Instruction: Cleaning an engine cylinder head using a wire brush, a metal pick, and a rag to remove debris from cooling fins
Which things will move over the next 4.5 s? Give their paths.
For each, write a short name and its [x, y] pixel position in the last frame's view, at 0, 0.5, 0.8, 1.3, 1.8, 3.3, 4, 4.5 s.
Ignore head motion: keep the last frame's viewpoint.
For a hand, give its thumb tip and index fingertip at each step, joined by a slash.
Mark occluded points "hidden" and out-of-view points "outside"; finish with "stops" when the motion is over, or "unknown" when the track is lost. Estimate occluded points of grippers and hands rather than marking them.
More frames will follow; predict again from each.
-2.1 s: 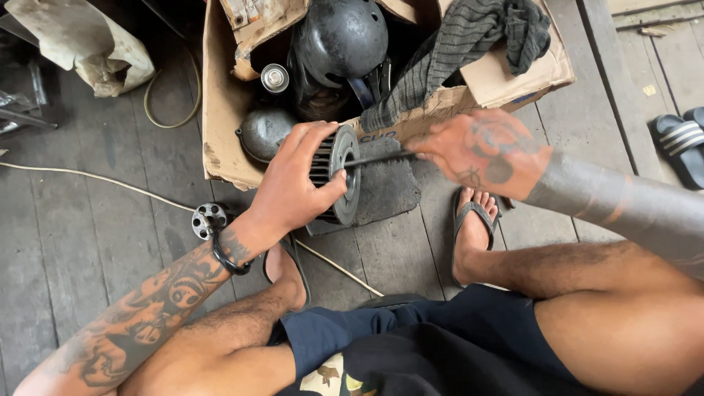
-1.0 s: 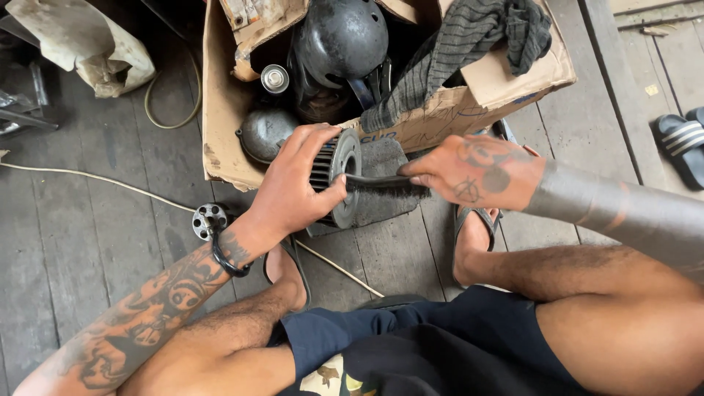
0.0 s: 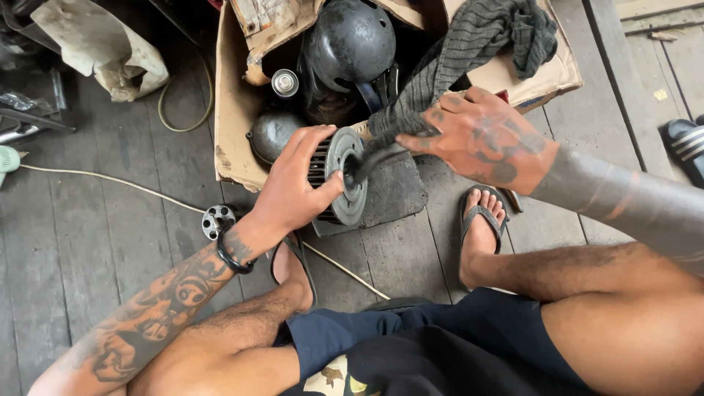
finned engine cylinder head: [339, 176] [340, 177] [340, 182] [324, 182] [326, 189] [355, 190] [350, 204] [351, 203]
wire brush with red handle: [403, 145] [405, 159] [406, 164] [415, 131] [394, 144] [449, 106] [452, 125] [428, 182]
left hand: [339, 179]/[336, 130] [339, 177]/[334, 130] [344, 186]/[342, 137] [307, 187]/[309, 141] [316, 203]/[297, 160] [349, 217]/[370, 203] [319, 254]/[363, 242] [335, 254]/[337, 189]
right hand: [429, 143]/[404, 137] [435, 153]/[407, 147] [435, 162]/[422, 160] [431, 134]/[416, 121] [402, 151]/[393, 141] [462, 114]/[455, 105] [467, 130]/[459, 122] [437, 172]/[433, 168]

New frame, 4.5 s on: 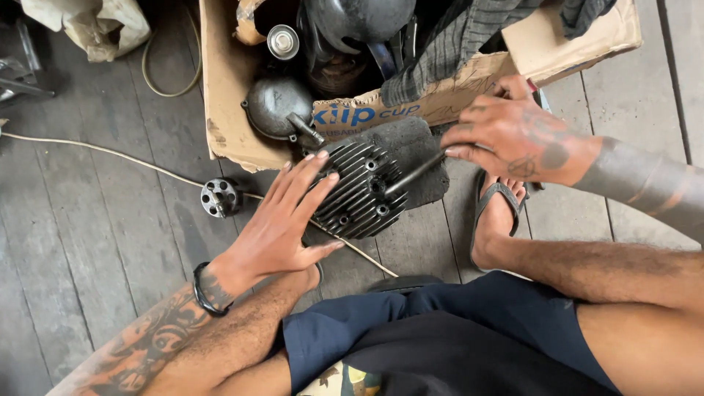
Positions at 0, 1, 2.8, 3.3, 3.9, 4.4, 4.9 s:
wire brush with red handle: [442, 155] [552, 82] [510, 136] stops
dark gray striped rag: [468, 31] [468, 31] [506, 94] [387, 191] [399, 204] [411, 198] [397, 192]
left hand: [338, 244]/[337, 175] [345, 251]/[330, 161] [344, 246]/[347, 159] [347, 242]/[350, 156] [345, 247]/[359, 162] [346, 245]/[358, 167] [349, 243]/[351, 164]
right hand: [455, 149]/[449, 141] [569, 86]/[564, 86] [644, 110]/[654, 68] [388, 220]/[377, 181] [406, 225]/[385, 208] [416, 215]/[409, 201] [387, 227]/[373, 182]

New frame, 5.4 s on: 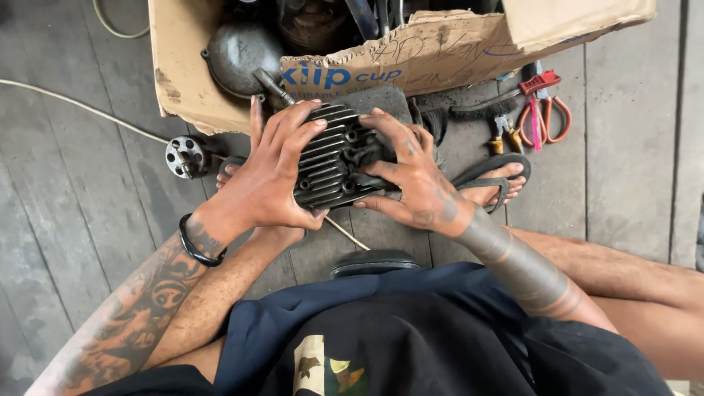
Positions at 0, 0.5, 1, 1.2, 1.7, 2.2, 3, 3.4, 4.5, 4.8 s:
finned engine cylinder head: [328, 156] [331, 158] [326, 158] [327, 162] [337, 156] [339, 163] [346, 158] [345, 166] [338, 158] [339, 157]
dark gray striped rag: [376, 154] [383, 138] [383, 159] [374, 162] [430, 159] [381, 173] [477, 165] [398, 179] [383, 142] [387, 144]
left hand: [319, 211]/[322, 125] [323, 209]/[319, 122] [325, 210]/[313, 129] [324, 212]/[312, 130] [328, 211]/[315, 125] [335, 220]/[324, 136] [339, 215]/[327, 130] [337, 219]/[325, 140] [339, 210]/[321, 139] [342, 212]/[323, 135]
right hand: [360, 207]/[365, 178] [373, 167]/[363, 142] [360, 196]/[344, 172] [371, 195]/[357, 184] [435, 143]/[425, 139] [388, 207]/[375, 177] [505, 182]/[501, 163] [407, 205]/[390, 183] [397, 161]/[383, 146] [401, 160]/[390, 147]

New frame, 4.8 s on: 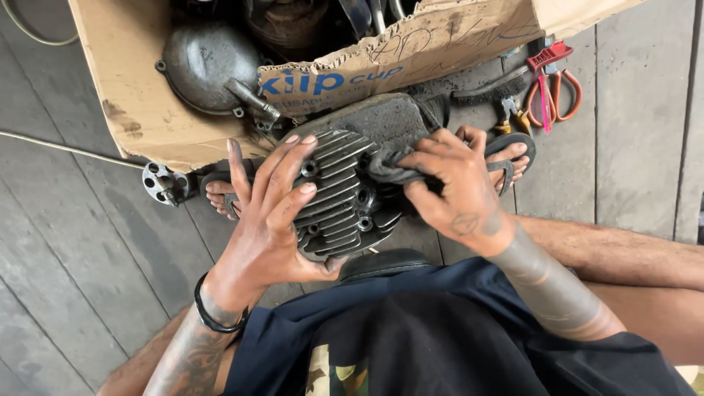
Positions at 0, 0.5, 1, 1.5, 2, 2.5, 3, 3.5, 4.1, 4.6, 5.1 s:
dark gray striped rag: [394, 165] [510, 149] [405, 162] [404, 171] [385, 195] [381, 192] [393, 201] [468, 148] [384, 186] [384, 192] [389, 186]
right hand: [411, 183]/[398, 168] [553, 166]/[547, 149] [403, 200]/[406, 168] [418, 167]/[424, 160] [379, 240]/[369, 202] [392, 237]/[379, 196] [406, 235]/[399, 211] [483, 168]/[502, 143] [383, 236]/[387, 199] [397, 246]/[381, 211] [391, 236]/[368, 200]

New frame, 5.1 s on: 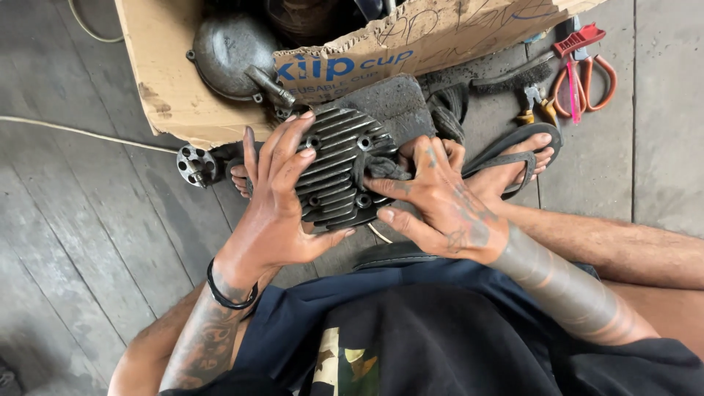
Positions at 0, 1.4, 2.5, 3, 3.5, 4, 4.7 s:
finned engine cylinder head: [340, 167] [345, 172] [342, 154] [346, 160] [344, 168] [345, 152] [319, 140]
dark gray striped rag: [389, 167] [394, 177] [429, 190] [430, 174] [440, 149] stops
pink toothbrush: [573, 89] [573, 89] [573, 89] [573, 89] [573, 89] [575, 78] [478, 155]
left hand: [353, 226]/[318, 154] [355, 229]/[317, 156] [374, 215]/[304, 142] [372, 219]/[314, 154] [344, 221]/[290, 127] [350, 208]/[294, 120] [331, 158]/[281, 85]
right hand: [386, 214]/[367, 180] [394, 222]/[390, 193] [412, 233]/[410, 225] [430, 198]/[433, 183] [493, 174]/[480, 155] [582, 93]/[586, 91] [542, 169]/[523, 140]

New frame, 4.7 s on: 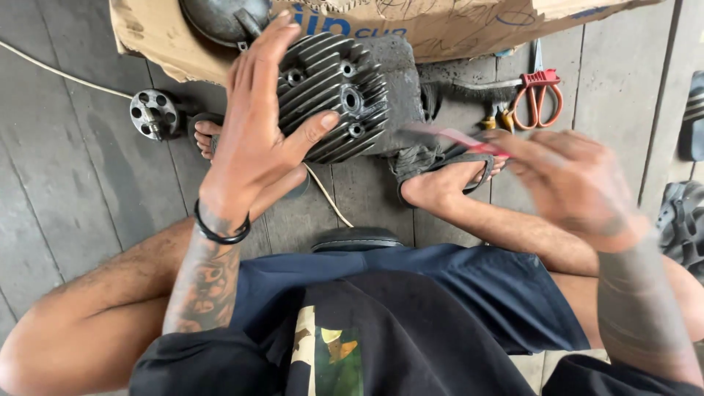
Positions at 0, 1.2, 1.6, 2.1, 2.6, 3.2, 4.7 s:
finned engine cylinder head: [328, 97] [317, 107] [324, 112] [327, 96] [342, 97] [345, 109] [356, 115]
pink toothbrush: [468, 141] [468, 114] [386, 159] [500, 169] [416, 198] [430, 189] [401, 189]
left hand: [337, 117]/[298, 31] [340, 147]/[298, 63] [341, 149]/[302, 66] [345, 127]/[278, 64] [364, 124]/[336, 23] [371, 90]/[343, 50] [357, 96]/[344, 57]
right hand: [516, 164]/[504, 135] [501, 116]/[496, 104] [429, 146]/[419, 133] [492, 192]/[481, 189] [403, 239]/[408, 205] [408, 227]/[416, 192] [370, 235]/[375, 203]

